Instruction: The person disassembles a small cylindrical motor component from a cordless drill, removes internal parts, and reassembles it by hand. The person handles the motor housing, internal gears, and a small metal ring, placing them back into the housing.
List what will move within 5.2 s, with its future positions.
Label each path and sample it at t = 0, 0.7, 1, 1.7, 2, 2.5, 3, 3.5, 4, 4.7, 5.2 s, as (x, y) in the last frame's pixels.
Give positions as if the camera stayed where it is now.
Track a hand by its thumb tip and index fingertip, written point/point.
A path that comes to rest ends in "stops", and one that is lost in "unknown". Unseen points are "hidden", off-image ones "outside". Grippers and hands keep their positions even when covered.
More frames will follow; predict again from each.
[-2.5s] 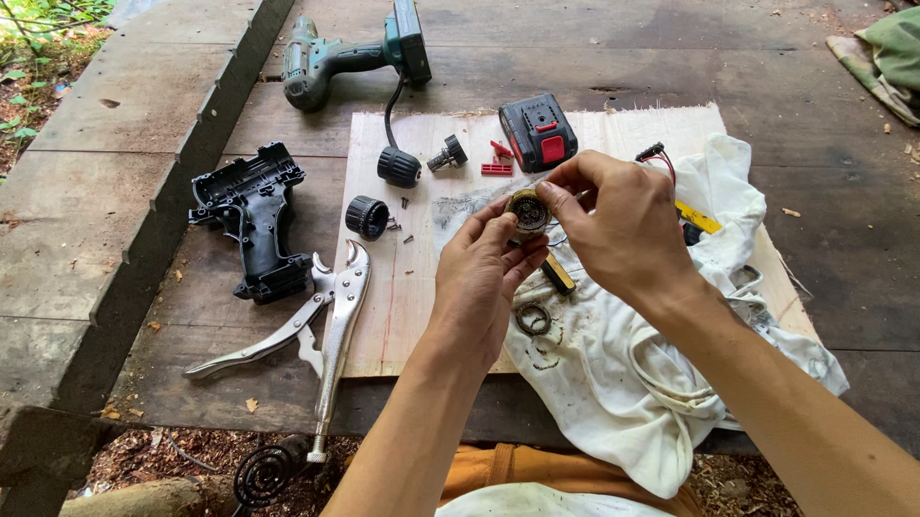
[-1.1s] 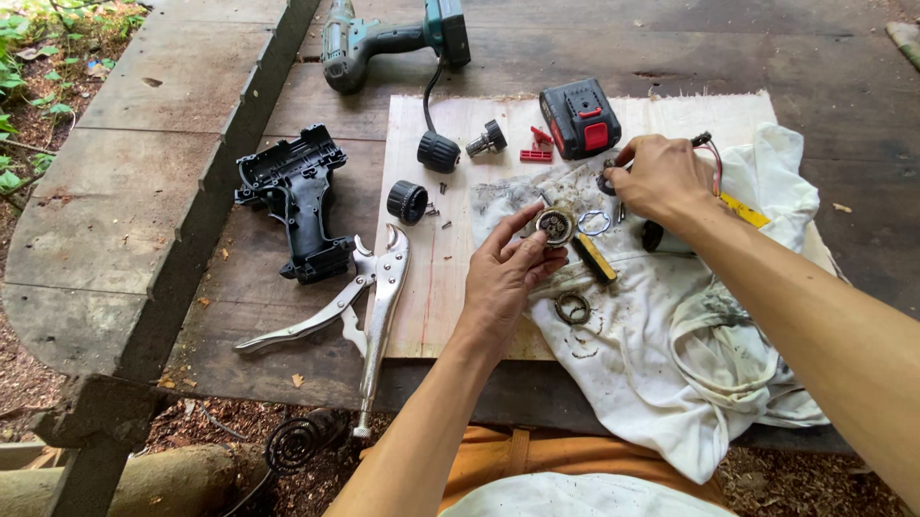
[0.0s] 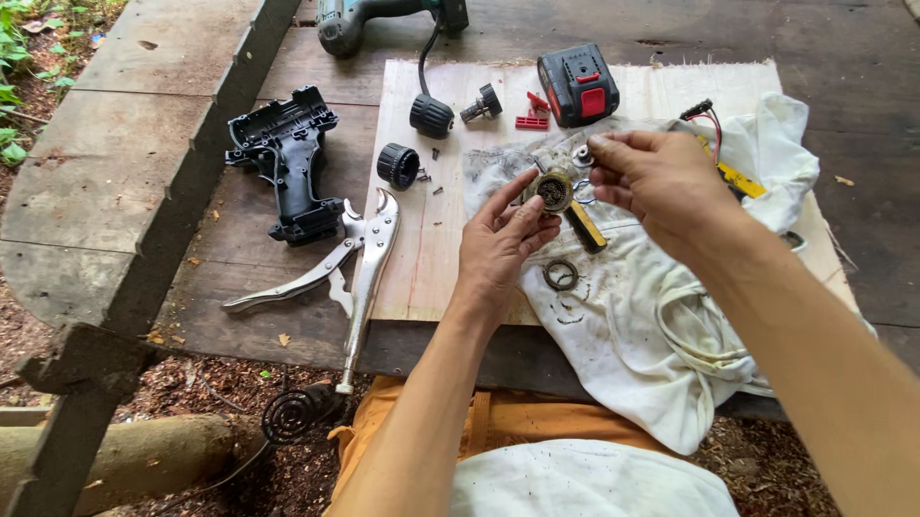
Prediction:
round metal gearbox housing: (553, 192) (553, 165) (552, 162) (552, 161) (557, 159) (551, 163) stops
small round metal gear insert: (582, 154) (560, 170) (561, 160) (560, 162) (564, 157) (555, 160) (553, 163) (552, 166) (551, 166) (560, 164) (559, 163)
left hand: (536, 201)/(535, 174) (540, 171)/(540, 150) (543, 171)/(540, 146) (544, 167)/(540, 142) (546, 166)/(546, 143) (539, 166)/(544, 149) (539, 167)/(542, 152) (543, 172)/(539, 154) (544, 170)/(536, 151) (554, 174)/(545, 145) (550, 174)/(542, 147)
right hand: (598, 140)/(589, 150) (574, 168)/(574, 150) (575, 156)/(573, 146) (568, 165)/(590, 159) (575, 151)/(597, 143) (564, 157)/(582, 148) (562, 167)/(584, 154) (556, 169)/(584, 156) (564, 167)/(579, 152) (572, 160)/(590, 150) (569, 169)/(581, 157)

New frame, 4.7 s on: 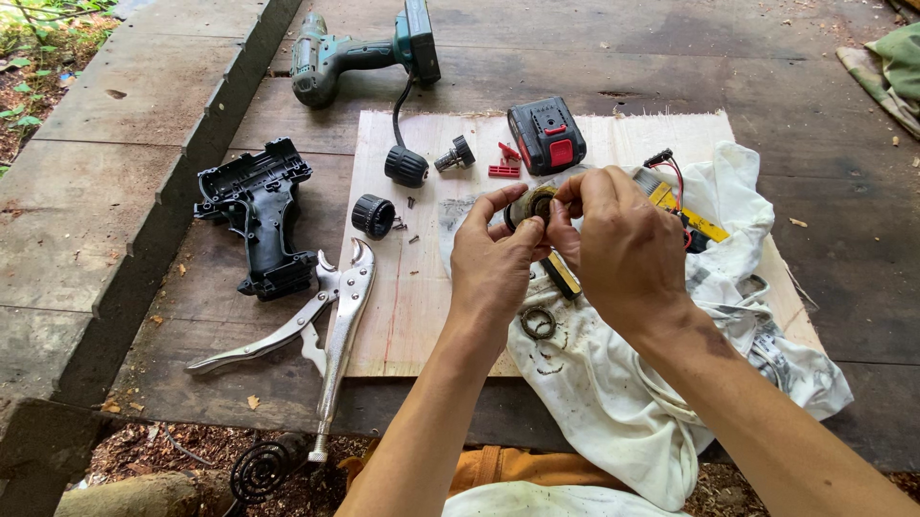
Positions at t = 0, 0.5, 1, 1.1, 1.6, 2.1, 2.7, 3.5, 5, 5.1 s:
right hand: (555, 205)/(572, 196) (553, 215)/(564, 203) (559, 219)/(565, 206) (556, 223)/(563, 208) (558, 214)/(568, 203) (546, 218)/(566, 206) (549, 215)/(571, 206) (567, 202)/(586, 192) (537, 221)/(562, 204) (540, 214)/(560, 205)

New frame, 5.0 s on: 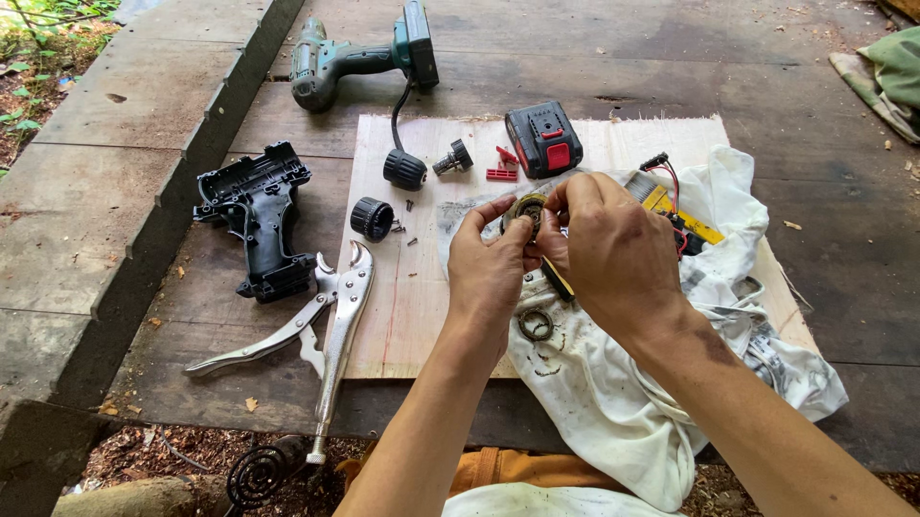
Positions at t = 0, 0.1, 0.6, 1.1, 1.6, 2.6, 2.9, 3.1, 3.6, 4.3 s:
left hand: (528, 215)/(518, 200) (525, 214)/(517, 201) (527, 215)/(521, 202) (516, 208)/(513, 200) (512, 207)/(519, 207) (506, 208)/(517, 215) stops
right hand: (536, 222)/(561, 205) (540, 215)/(559, 207) (539, 216)/(559, 201) (530, 226)/(549, 204) (545, 218)/(541, 206) (546, 215)/(547, 203) (548, 212)/(540, 206) (538, 218)/(540, 209) (535, 221)/(538, 211) (534, 219)/(533, 204)

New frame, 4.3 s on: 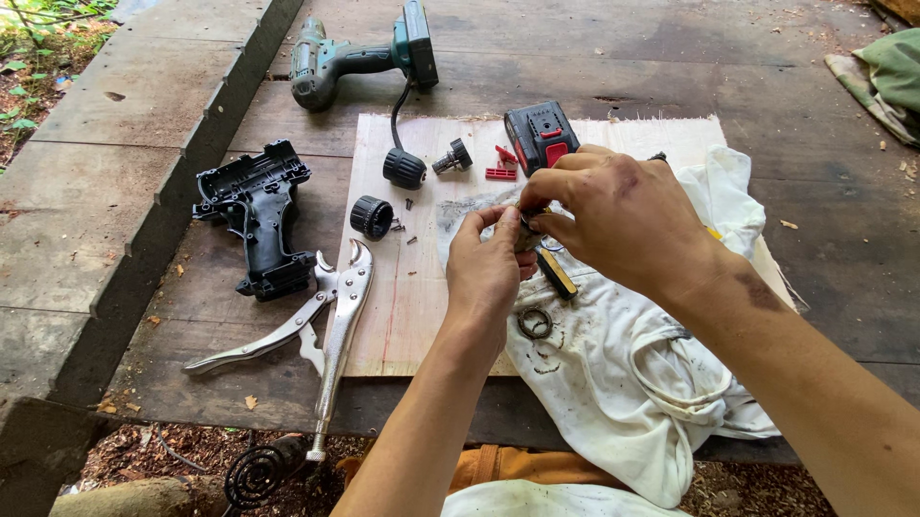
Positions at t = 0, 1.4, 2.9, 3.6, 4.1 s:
round metal gearbox housing: (526, 227) (506, 221) (524, 210) stops
small round metal gear insert: hidden (509, 221) (531, 208) stops
left hand: (511, 209)/(517, 214) (491, 219)/(496, 213) (512, 203)/(514, 201) stops
right hand: (533, 217)/(532, 203) (518, 228)/(527, 214) (541, 216)/(546, 195) (546, 210)/(539, 192) (547, 206)/(547, 188)

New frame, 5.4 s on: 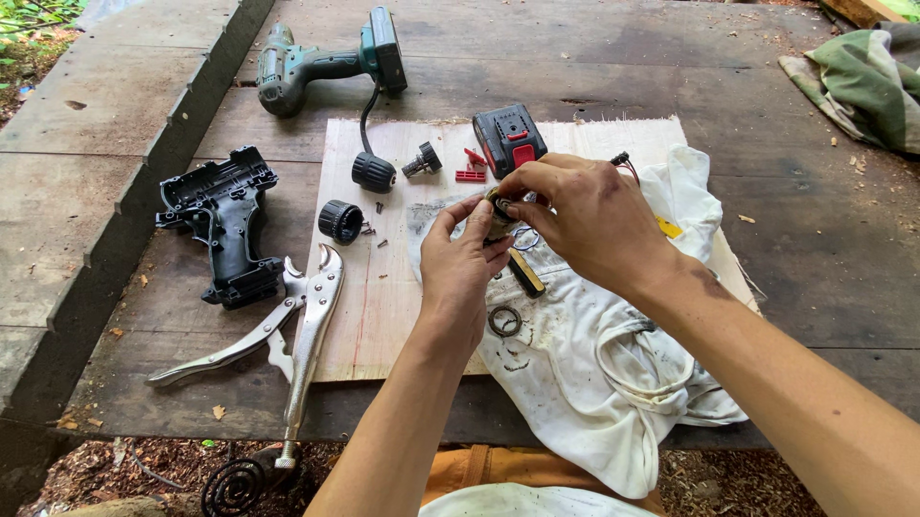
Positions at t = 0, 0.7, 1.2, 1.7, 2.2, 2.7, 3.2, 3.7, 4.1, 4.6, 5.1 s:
round metal gearbox housing: (499, 214) (499, 215) (498, 217) (488, 207) (480, 207) (469, 208) (483, 212) (488, 218) stops
left hand: (483, 203)/(488, 202) (481, 204)/(491, 207) (485, 205)/(491, 205) (465, 205)/(474, 200) (457, 207)/(465, 199) (446, 208)/(455, 201) (459, 210)/(469, 204) (460, 214)/(474, 208) (460, 223)/(485, 196) (460, 218)/(481, 194) (471, 220)/(486, 201)
right hand: (509, 205)/(507, 187) (515, 208)/(517, 200) (509, 206)/(509, 199) (562, 189)/(559, 178) (510, 262)/(513, 255) (494, 279)/(514, 269) (507, 207)/(518, 196) (525, 209)/(526, 203) (517, 213)/(506, 221) (514, 226)/(507, 215) (504, 235)/(501, 227)

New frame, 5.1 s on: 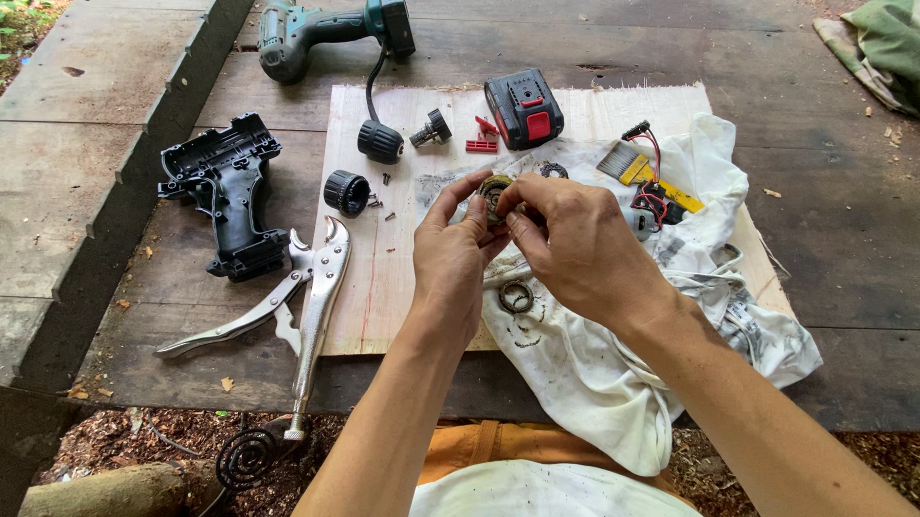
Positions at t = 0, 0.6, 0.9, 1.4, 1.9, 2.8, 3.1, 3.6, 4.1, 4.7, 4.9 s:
right hand: (511, 214)/(509, 205) (515, 200)/(509, 177) (508, 200)/(501, 169) (522, 197)/(515, 176) (513, 203)/(498, 191) (531, 188)/(512, 167) (532, 193)/(513, 166) (538, 175)/(537, 173) (541, 180)/(535, 164) (509, 188)/(505, 166) (509, 187)/(504, 166)

